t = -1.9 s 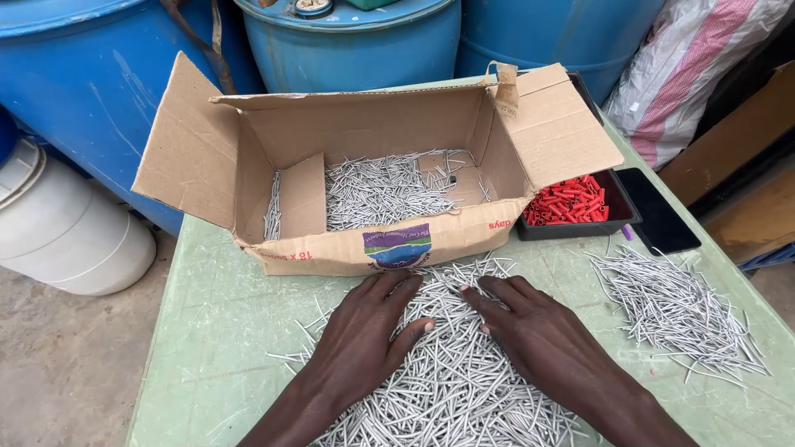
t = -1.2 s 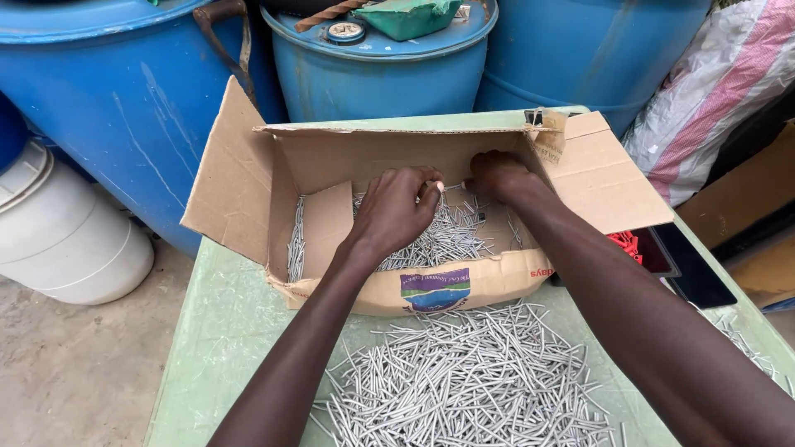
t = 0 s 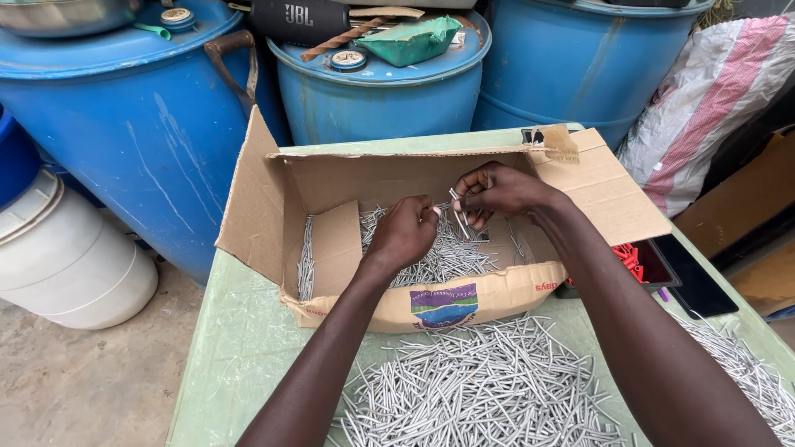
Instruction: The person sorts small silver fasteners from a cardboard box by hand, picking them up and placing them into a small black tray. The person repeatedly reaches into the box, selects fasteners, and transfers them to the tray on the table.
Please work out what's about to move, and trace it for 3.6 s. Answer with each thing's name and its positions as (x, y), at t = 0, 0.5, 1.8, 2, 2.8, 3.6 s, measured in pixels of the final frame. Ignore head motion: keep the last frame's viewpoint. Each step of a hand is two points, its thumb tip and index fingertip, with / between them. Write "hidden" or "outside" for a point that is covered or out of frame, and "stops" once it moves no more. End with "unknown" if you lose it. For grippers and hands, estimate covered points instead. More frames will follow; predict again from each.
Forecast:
handful of silver nails: (460, 219) (417, 212) (392, 206) (393, 201) (358, 198) (366, 202)
left hand: (432, 212)/(431, 225) (405, 188)/(428, 192) (375, 182)/(397, 190) (369, 179)/(398, 185) (343, 168)/(360, 193) (346, 173)/(363, 181)
right hand: (457, 211)/(451, 211) (458, 194)/(452, 194) (418, 203)/(413, 198) (398, 192)/(394, 182) (401, 217)/(397, 213) (398, 209)/(397, 212)

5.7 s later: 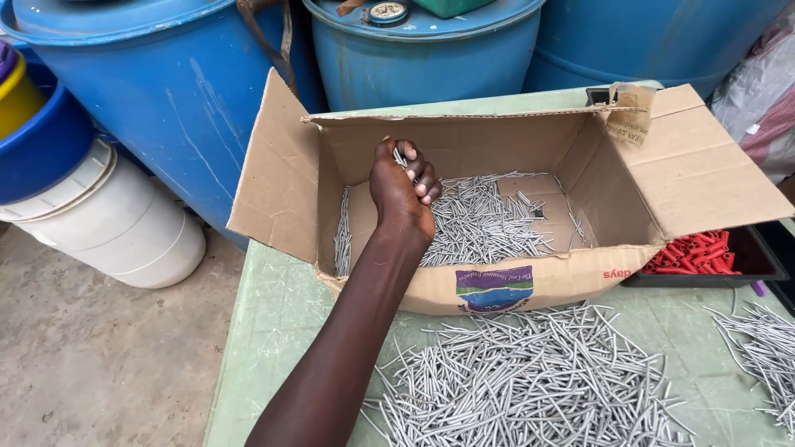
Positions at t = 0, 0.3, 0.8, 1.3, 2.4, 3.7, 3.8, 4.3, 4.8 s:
handful of silver nails: (402, 163) (409, 162) (407, 159) (413, 160) (417, 160) (423, 167) stops
left hand: (394, 139)/(412, 152) (392, 141)/(414, 151) (395, 140)/(415, 151) (402, 139)/(420, 150) (409, 139)/(426, 150) stops

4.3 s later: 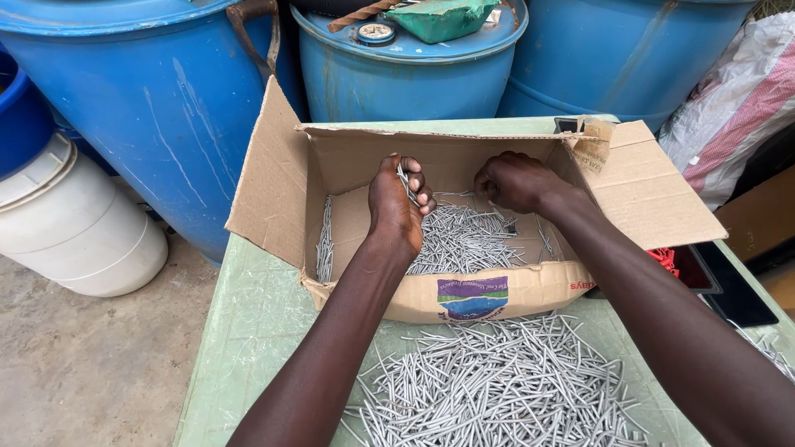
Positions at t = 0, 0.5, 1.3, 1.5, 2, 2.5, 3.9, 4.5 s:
handful of silver nails: (406, 184) (404, 183) (406, 184) (408, 185) (414, 199) (409, 200) (409, 193) (410, 190)
left hand: (396, 158)/(415, 167) (392, 158)/(410, 167) (398, 158)/(415, 169) (398, 159)/(417, 168) (397, 172)/(420, 177) (392, 168)/(411, 178) (414, 159)/(417, 176) (417, 158)/(419, 175)
right hand: (491, 196)/(480, 191) (485, 206)/(489, 210) (485, 236)/(493, 237) (482, 219)/(486, 222) (461, 194)/(462, 200) (435, 175)/(429, 185) (489, 209)/(478, 210) (484, 202)/(483, 207)

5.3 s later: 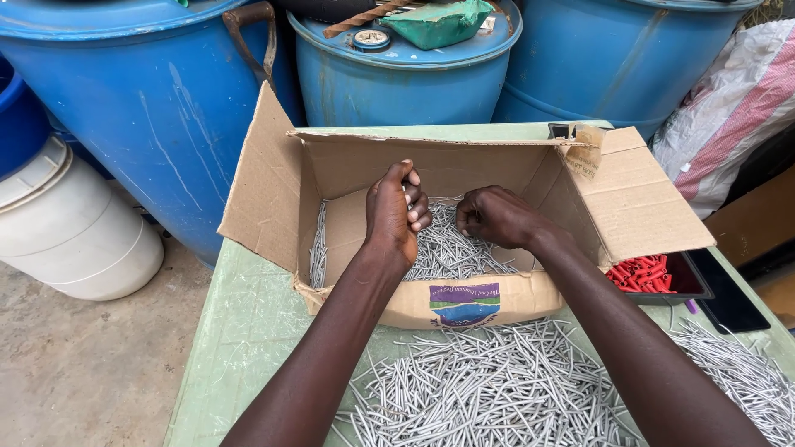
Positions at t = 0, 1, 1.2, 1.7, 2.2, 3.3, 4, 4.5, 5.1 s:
left hand: (412, 165)/(415, 182) (400, 173)/(411, 181) (391, 177)/(411, 184) (391, 167)/(403, 187) stops
right hand: (466, 234)/(465, 235) (459, 220)/(453, 215) (437, 192)/(433, 184) (452, 255)/(454, 233) (499, 215)/(494, 205) (451, 229)/(447, 236) (459, 229)/(456, 224) (443, 253)/(440, 250) (450, 230)/(446, 228)

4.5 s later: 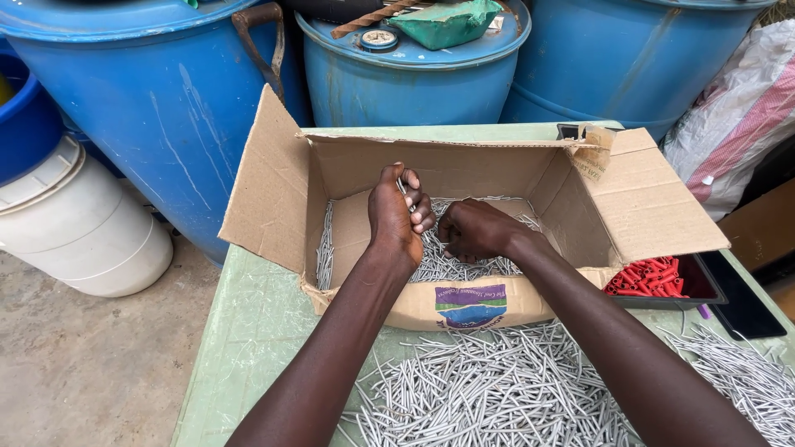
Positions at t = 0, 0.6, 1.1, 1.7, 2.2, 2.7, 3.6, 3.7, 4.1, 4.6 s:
handful of silver nails: (405, 194) (403, 195) (403, 197) (393, 194) (397, 193) (397, 190) (416, 191) (452, 204) (472, 230) (451, 266)
left hand: (403, 166)/(413, 185) (400, 167)/(412, 184) (396, 170)/(410, 183) (383, 164)/(401, 190) (395, 165)/(407, 189) (397, 164)/(407, 188) (437, 171)/(442, 205) (472, 191)/(469, 225) (477, 238)/(470, 248) (464, 279)/(451, 286)
right hand: (449, 253)/(446, 250) (456, 231)/(451, 228) (453, 221)/(447, 223) (446, 247)/(454, 242) (442, 243)/(451, 242) (447, 236)/(452, 239) (495, 191)/(488, 182) (502, 199)/(497, 196) (519, 228)/(518, 227) (508, 198)/(499, 193)

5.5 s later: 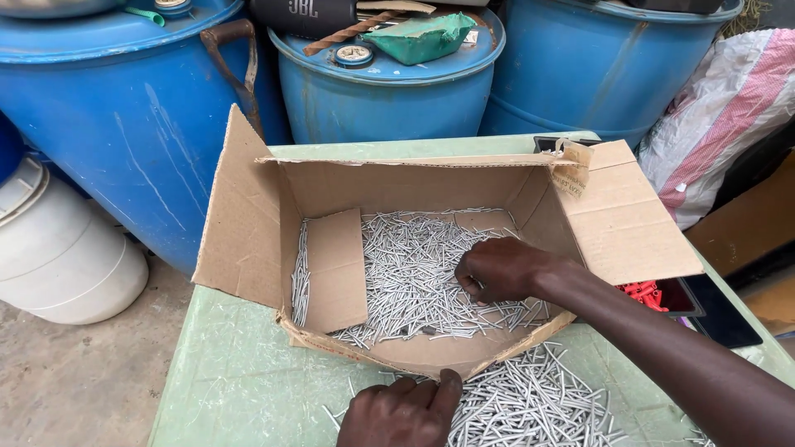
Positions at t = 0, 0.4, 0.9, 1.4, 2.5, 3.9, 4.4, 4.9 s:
handful of silver nails: hidden hidden hidden hidden hidden (426, 229) (418, 211) (460, 189)
small dark metal fasteners: (482, 247) (471, 260) hidden hidden hidden hidden hidden (541, 206)
left hand: (469, 414)/(444, 371) (454, 407)/(448, 367) (445, 409)/(448, 369) (449, 410)/(450, 367) (461, 411)/(450, 364) (429, 237)/(434, 238) (437, 225)/(442, 227) (504, 194)/(505, 201)
right hand: (484, 300)/(483, 294) (454, 238)/(460, 265) (435, 336)/(441, 321) (441, 333)/(451, 325) (411, 309)/(408, 314) (480, 240)/(475, 242) (473, 219)/(462, 225) (509, 204)/(503, 198)

